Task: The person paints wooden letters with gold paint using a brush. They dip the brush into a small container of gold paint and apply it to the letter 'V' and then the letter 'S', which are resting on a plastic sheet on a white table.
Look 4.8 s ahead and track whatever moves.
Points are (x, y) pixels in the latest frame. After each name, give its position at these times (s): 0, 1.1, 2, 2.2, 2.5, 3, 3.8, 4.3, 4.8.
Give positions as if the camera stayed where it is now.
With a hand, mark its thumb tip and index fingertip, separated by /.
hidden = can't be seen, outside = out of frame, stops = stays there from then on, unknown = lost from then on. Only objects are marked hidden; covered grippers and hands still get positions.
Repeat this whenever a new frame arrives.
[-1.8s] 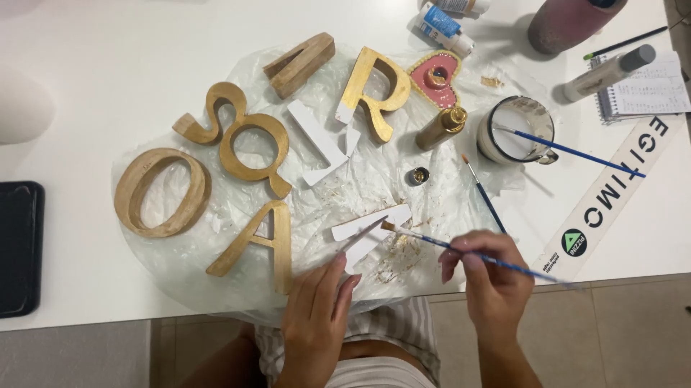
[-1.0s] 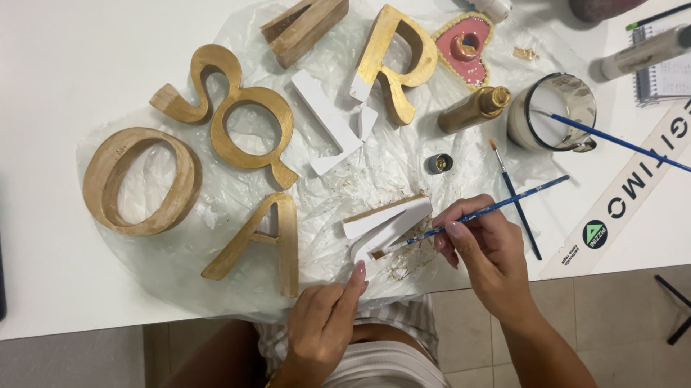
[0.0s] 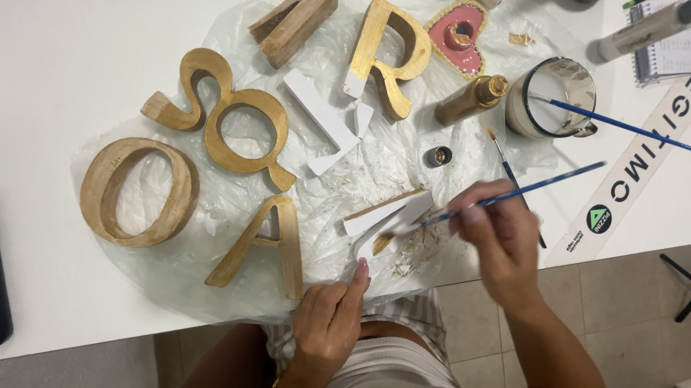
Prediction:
paint-flecked blue flat paintbrush: (488, 202) (486, 199) (487, 209) (521, 204) (552, 204) (507, 189) (438, 299) (440, 295) (446, 289)
right hand: (468, 207)/(456, 210) (463, 205)/(443, 206) (464, 216)/(443, 216) (489, 210)/(470, 211) (510, 210)/(500, 210) (482, 190)/(477, 199) (425, 287)/(431, 287) (425, 277)/(433, 282) (433, 276)/(432, 278)

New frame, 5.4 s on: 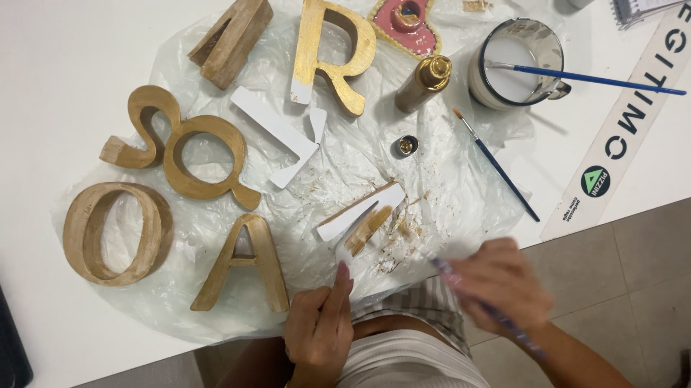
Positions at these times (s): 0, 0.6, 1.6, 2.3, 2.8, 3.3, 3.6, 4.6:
paint-flecked blue flat paintbrush: (475, 296) (470, 204) (447, 211) (461, 197) (447, 199) (474, 198) (491, 181) (571, 129)
right hand: (455, 274)/(439, 287) (429, 219)/(407, 219) (404, 227)/(386, 233) (414, 207)/(400, 211) (405, 214)/(389, 217) (427, 211)/(406, 214) (434, 200)/(416, 204) (508, 132)/(482, 137)

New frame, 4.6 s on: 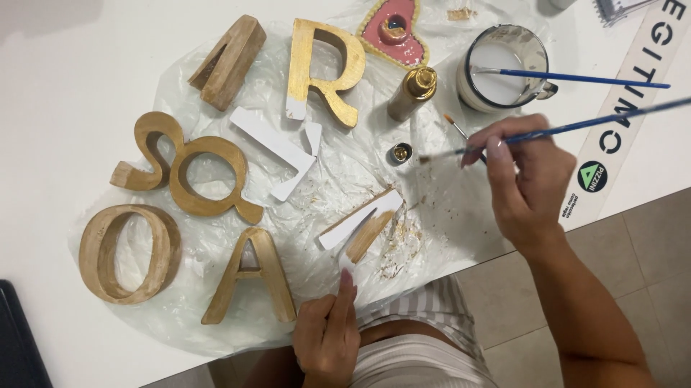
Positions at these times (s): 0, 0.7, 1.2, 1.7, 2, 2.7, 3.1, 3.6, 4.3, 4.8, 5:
paint-flecked blue flat paintbrush: (556, 130) (505, 135) (628, 206) (623, 209) (595, 269) (547, 271) (548, 211) (481, 163) (504, 162) (440, 196) (427, 207)
small black cap with gold paint: (401, 154) (401, 154) (401, 154) (418, 160) (421, 232) (408, 274) (374, 312) (374, 326) (367, 319) (361, 327) (358, 323)
left hand: (348, 288)/(346, 280) (348, 287)/(344, 277) (392, 178)/(384, 134) (422, 176)/(422, 151) (425, 245)/(431, 221) (419, 286)/(416, 260) (392, 309)/(365, 301) (388, 320)/(361, 320) (378, 312)/(356, 315) (376, 319)/(348, 322) (353, 310)/(346, 320)
right hand: (495, 136)/(472, 142) (457, 140)/(445, 144) (577, 191)/(562, 188) (578, 197)/(567, 193) (531, 253)/(525, 248) (488, 275)/(463, 268) (513, 224)/(495, 225) (458, 179)/(447, 177) (465, 175)/(468, 181) (411, 211)/(396, 216) (397, 220)/(390, 220)

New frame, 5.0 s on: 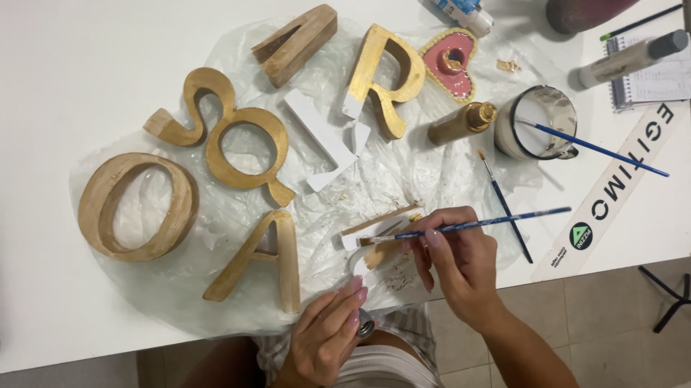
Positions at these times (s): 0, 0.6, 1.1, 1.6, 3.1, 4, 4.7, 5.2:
paint-flecked blue flat paintbrush: (464, 226) (464, 225) (461, 229) (457, 221) (480, 235) (468, 229) (461, 228) (456, 223)
right hand: (433, 232)/(422, 231) (432, 231)/(425, 229) (426, 235)/(419, 233) (422, 228)/(415, 227) (441, 235)/(428, 233) (434, 236)/(418, 231) (430, 234)/(413, 231) (424, 230)/(409, 226)

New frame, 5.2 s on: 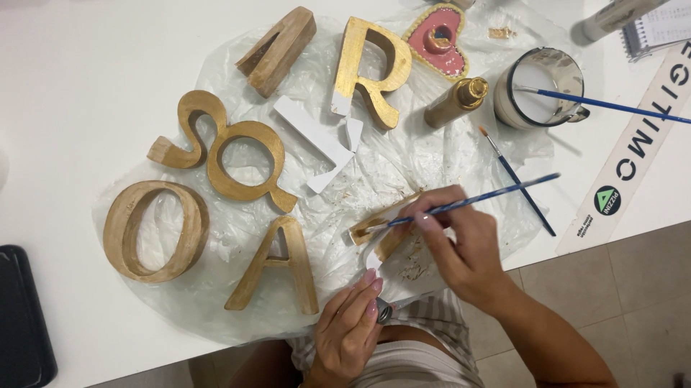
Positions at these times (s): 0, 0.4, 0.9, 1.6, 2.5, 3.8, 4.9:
paint-flecked blue flat paintbrush: (456, 205) (456, 207) (492, 195) (546, 179) (528, 178) (549, 174) (548, 180)
right hand: (424, 216)/(410, 214) (426, 217)/(413, 216) (453, 204)/(439, 204) (500, 184)/(488, 183) (491, 184)/(473, 186) (513, 183)/(498, 180) (508, 187)/(492, 184)

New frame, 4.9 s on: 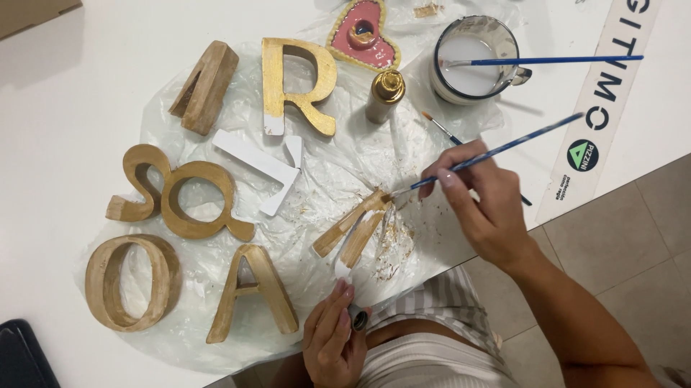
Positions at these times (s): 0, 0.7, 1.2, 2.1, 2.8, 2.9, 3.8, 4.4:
paint-flecked blue flat paintbrush: (482, 157) (457, 183) (486, 165) (477, 181) (437, 212) (467, 195) (433, 200) (408, 207)
right hand: (442, 174)/(430, 172) (419, 199)/(402, 203) (445, 180)/(432, 180) (441, 196)/(424, 197) (404, 231)/(388, 239) (428, 209)/(416, 215) (401, 220)/(386, 226) (375, 225)/(376, 212)

